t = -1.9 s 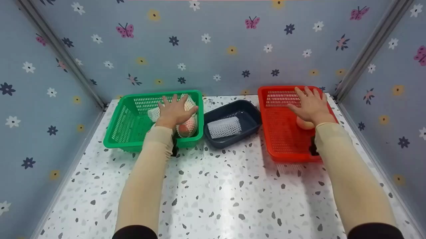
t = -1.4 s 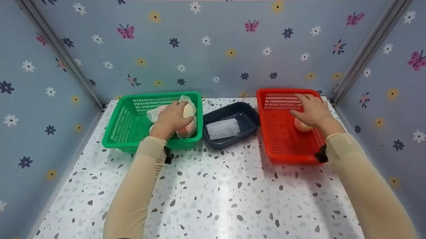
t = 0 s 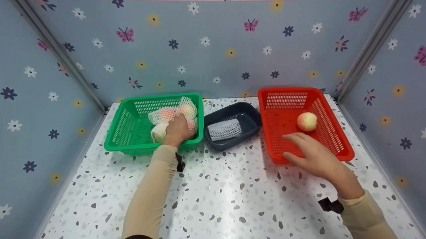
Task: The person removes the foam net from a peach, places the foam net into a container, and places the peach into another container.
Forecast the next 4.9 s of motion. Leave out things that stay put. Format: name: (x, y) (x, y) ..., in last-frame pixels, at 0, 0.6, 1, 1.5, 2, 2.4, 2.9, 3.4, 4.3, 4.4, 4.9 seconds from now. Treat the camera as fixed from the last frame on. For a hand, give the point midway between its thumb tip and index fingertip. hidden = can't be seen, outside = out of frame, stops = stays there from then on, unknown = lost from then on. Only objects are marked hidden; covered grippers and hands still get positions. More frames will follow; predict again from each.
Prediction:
pink and yellow peach: (188, 126) (189, 126) (189, 126) (189, 126) (189, 127) (191, 126) (208, 143) (220, 158) (231, 163) stops
white foam net: (190, 126) (191, 126) (191, 126) (191, 126) (191, 126) (195, 125) (212, 141) (225, 156) (235, 163) stops
left hand: (184, 121) (183, 122) (186, 121) (186, 123) (186, 123) (187, 124) (204, 140) (216, 155) (228, 160) stops
right hand: (278, 143) (275, 149) (274, 151) (274, 155) (273, 157) (271, 151) (272, 147) (269, 151) (265, 148) stops

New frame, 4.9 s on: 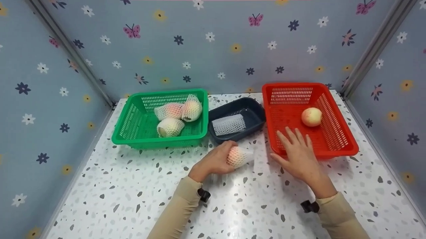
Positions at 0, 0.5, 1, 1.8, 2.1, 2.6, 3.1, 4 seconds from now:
pink and yellow peach: (235, 157) (237, 154) (238, 153) (238, 153) (239, 153) (239, 153) (242, 154) (242, 165)
white foam net: (239, 157) (241, 155) (242, 153) (241, 153) (243, 153) (243, 153) (245, 154) (246, 165)
left hand: (233, 154) (234, 153) (233, 151) (235, 147) (233, 138) (238, 150) (236, 151) (240, 164)
right hand: (269, 140) (269, 143) (255, 151) (252, 160) (253, 161) (256, 162) (257, 164) (257, 161)

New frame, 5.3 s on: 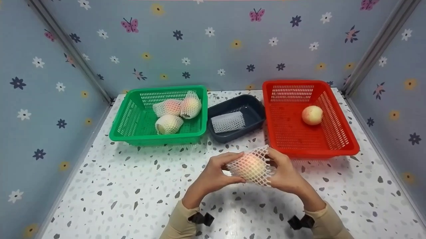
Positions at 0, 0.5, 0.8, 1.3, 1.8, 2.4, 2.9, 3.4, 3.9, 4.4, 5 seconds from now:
pink and yellow peach: (252, 167) (272, 156) (281, 147) (303, 125) (312, 122) (313, 124) (315, 124) (312, 127) (311, 129) (313, 129) (316, 129)
white foam net: (252, 167) (248, 164) (244, 165) (245, 168) (242, 169) (234, 146) (231, 116) (226, 114) (225, 115) (224, 119) (224, 119)
left hand: (239, 164) (231, 162) (229, 162) (228, 163) (227, 164) (220, 143) (218, 116) (220, 115) (225, 119) (232, 125) (233, 129)
right hand: (250, 164) (266, 153) (278, 143) (297, 120) (305, 116) (307, 119) (309, 119) (307, 122) (305, 124) (308, 124) (309, 125)

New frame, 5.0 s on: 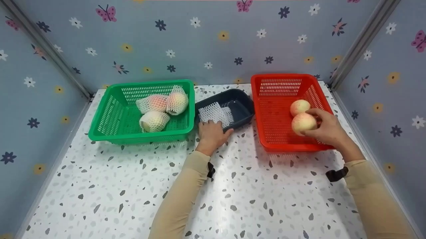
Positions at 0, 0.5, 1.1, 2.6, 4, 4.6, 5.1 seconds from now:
pink and yellow peach: (304, 124) (300, 125) (280, 129) (275, 134) stops
pale yellow peach: (154, 121) (154, 121) (154, 121) (154, 121) (155, 119) (157, 119) (158, 113)
white foam net: (154, 122) (154, 122) (154, 122) (154, 122) (157, 117) (159, 118) (162, 113)
left hand: (221, 125) (220, 122) (218, 137) (208, 138) (151, 113) (150, 114) (151, 108)
right hand: (298, 120) (293, 121) (274, 125) (267, 131) (268, 127) (270, 125) (272, 123)

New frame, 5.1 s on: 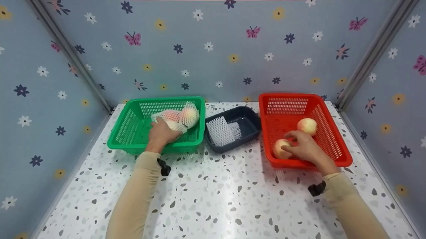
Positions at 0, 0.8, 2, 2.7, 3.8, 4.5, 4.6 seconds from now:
pale yellow peach: (171, 126) (194, 129) (226, 166) (228, 169) (235, 171) stops
white foam net: (174, 126) (200, 128) (230, 167) (232, 169) (237, 172) stops
left hand: (165, 121) (192, 127) (223, 164) (224, 164) (205, 147) (230, 162) (232, 163)
right hand: (278, 139) (273, 140) (264, 158) (265, 159) (269, 161) (273, 165) (273, 166)

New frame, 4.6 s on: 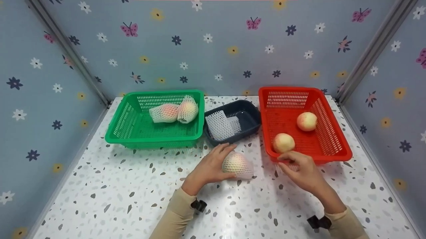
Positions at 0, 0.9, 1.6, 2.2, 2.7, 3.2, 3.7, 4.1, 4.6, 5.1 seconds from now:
pale yellow peach: (234, 165) (235, 166) (232, 162) (236, 158) (243, 160) (247, 159) (255, 155) (267, 154) (271, 157) (270, 159)
white foam net: (237, 166) (239, 167) (238, 163) (242, 159) (246, 159) (246, 157) (244, 155) (228, 141) (224, 117) (228, 105)
left hand: (231, 157) (231, 163) (231, 158) (235, 154) (239, 156) (236, 155) (228, 152) (212, 136) (213, 115) (223, 104)
right hand: (273, 160) (268, 165) (255, 164) (249, 158) (242, 159) (244, 158) (253, 152) (263, 150) (266, 153) (265, 155)

